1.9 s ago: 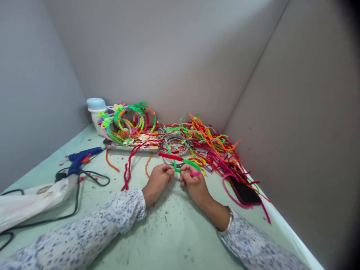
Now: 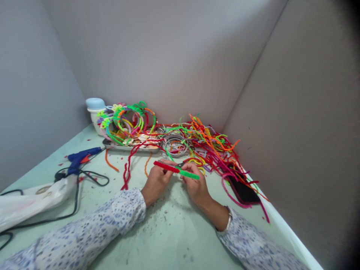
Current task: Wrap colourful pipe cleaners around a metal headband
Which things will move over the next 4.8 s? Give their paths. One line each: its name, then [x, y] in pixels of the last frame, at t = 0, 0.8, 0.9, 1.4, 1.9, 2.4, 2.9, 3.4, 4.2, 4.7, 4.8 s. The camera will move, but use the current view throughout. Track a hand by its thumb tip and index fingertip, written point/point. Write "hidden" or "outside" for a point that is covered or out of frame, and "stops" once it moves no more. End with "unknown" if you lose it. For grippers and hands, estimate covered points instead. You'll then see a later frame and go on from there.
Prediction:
metal headband wrapped in red, green and pink: [184, 173] [180, 192] [180, 192] [181, 196] [182, 193] [183, 192] [182, 194] [182, 197] [218, 170] [215, 162] [213, 160]
green pipe cleaner: [170, 158] [178, 167] [178, 167] [178, 167] [179, 167] [178, 167] [178, 167] [178, 167] [177, 159] [171, 166] [169, 168]
left hand: [173, 170]/[177, 166] [175, 166]/[177, 166] [175, 166]/[177, 166] [174, 165]/[176, 167] [174, 165]/[176, 168] [175, 165]/[176, 169] [174, 166]/[175, 167] [175, 165]/[176, 167] [181, 174]/[184, 174] [181, 174]/[180, 167] [182, 174]/[180, 167]
right hand: [184, 174]/[182, 171] [185, 174]/[181, 172] [185, 174]/[181, 172] [185, 173]/[182, 172] [185, 173]/[182, 171] [185, 173]/[182, 171] [185, 173]/[182, 171] [185, 173]/[182, 172] [197, 161]/[197, 159] [191, 163]/[191, 161] [189, 164]/[189, 162]

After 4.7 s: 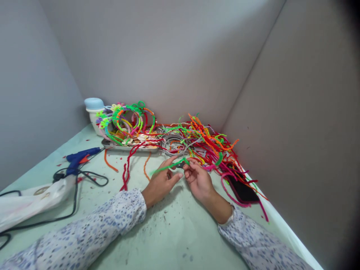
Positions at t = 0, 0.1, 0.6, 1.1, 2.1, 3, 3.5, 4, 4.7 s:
metal headband wrapped in red, green and pink: [214, 161] [213, 159] [203, 152] [199, 152] [187, 161] [184, 168] [202, 151] stops
green pipe cleaner: [170, 166] [168, 168] [159, 174] [158, 173] [157, 170] [157, 171] [162, 170] [165, 167] [169, 163]
left hand: [181, 174]/[179, 166] [181, 173]/[179, 167] [175, 168]/[173, 177] [174, 170]/[173, 177] [175, 169]/[171, 176] [174, 170]/[172, 178] [176, 170]/[177, 170] [178, 167]/[179, 168] [176, 168]/[176, 172]
right hand: [190, 163]/[190, 161] [189, 164]/[188, 162] [182, 169]/[179, 168] [181, 172]/[178, 170] [181, 174]/[177, 172] [182, 174]/[177, 173] [184, 170]/[182, 168] stops

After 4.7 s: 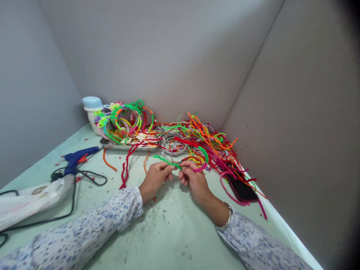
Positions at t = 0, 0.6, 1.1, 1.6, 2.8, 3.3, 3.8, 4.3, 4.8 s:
metal headband wrapped in red, green and pink: [201, 151] [199, 154] [194, 156] [187, 161] [180, 169] [179, 173] [176, 179] [174, 185] [174, 186]
green pipe cleaner: [168, 162] [172, 157] [172, 156] [174, 160] [170, 157] [174, 150] [173, 151] stops
right hand: [183, 168]/[180, 166] [183, 170]/[181, 168] [182, 170]/[178, 168] [181, 172]/[177, 170] [180, 176]/[176, 174] [181, 174]/[176, 173] [181, 173]/[176, 171] stops

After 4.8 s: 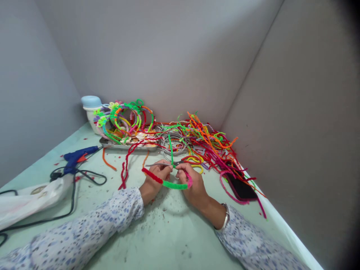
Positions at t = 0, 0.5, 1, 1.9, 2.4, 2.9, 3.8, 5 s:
metal headband wrapped in red, green and pink: [174, 185] [185, 165] [186, 164] [171, 197] [166, 203] [173, 196] [184, 187] [185, 191]
green pipe cleaner: [172, 151] [173, 150] [171, 151] [172, 152] [172, 155] [170, 155] [171, 159] [177, 165]

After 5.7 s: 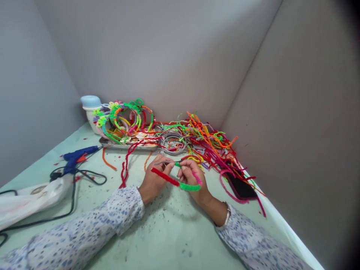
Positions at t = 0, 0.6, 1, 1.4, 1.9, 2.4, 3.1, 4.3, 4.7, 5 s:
metal headband wrapped in red, green and pink: [187, 187] [185, 186] [185, 184] [184, 183] [183, 175] [183, 168] [184, 159] [181, 142] [180, 144] [178, 146]
green pipe cleaner: [177, 164] [164, 189] [164, 189] [166, 189] [167, 189] [168, 186] [171, 187] [174, 177] [172, 177] [173, 181]
left hand: [172, 163]/[175, 165] [174, 164]/[173, 169] [174, 166]/[173, 169] [173, 166]/[171, 170] [172, 169]/[170, 174] stops
right hand: [183, 166]/[180, 165] [182, 167]/[180, 167] [183, 168]/[180, 167] [182, 169]/[179, 168] [181, 170]/[178, 169] [180, 172]/[178, 173] [177, 170]/[177, 175] [187, 161]/[184, 165] [187, 162]/[183, 164] [181, 165]/[179, 168]

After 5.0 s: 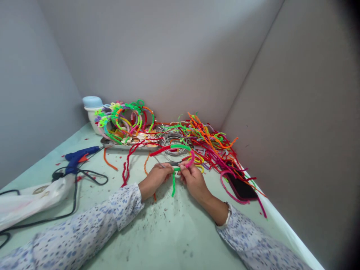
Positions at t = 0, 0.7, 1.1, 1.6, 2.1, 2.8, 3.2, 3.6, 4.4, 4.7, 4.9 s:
metal headband wrapped in red, green and pink: [179, 146] [182, 150] [181, 153] [186, 156] [188, 151] [188, 153] [187, 153] [186, 153] [181, 162] [182, 161] [181, 159]
green pipe cleaner: [174, 181] [175, 184] [176, 183] [180, 185] [180, 185] [183, 179] [181, 171] [178, 162] [170, 153] stops

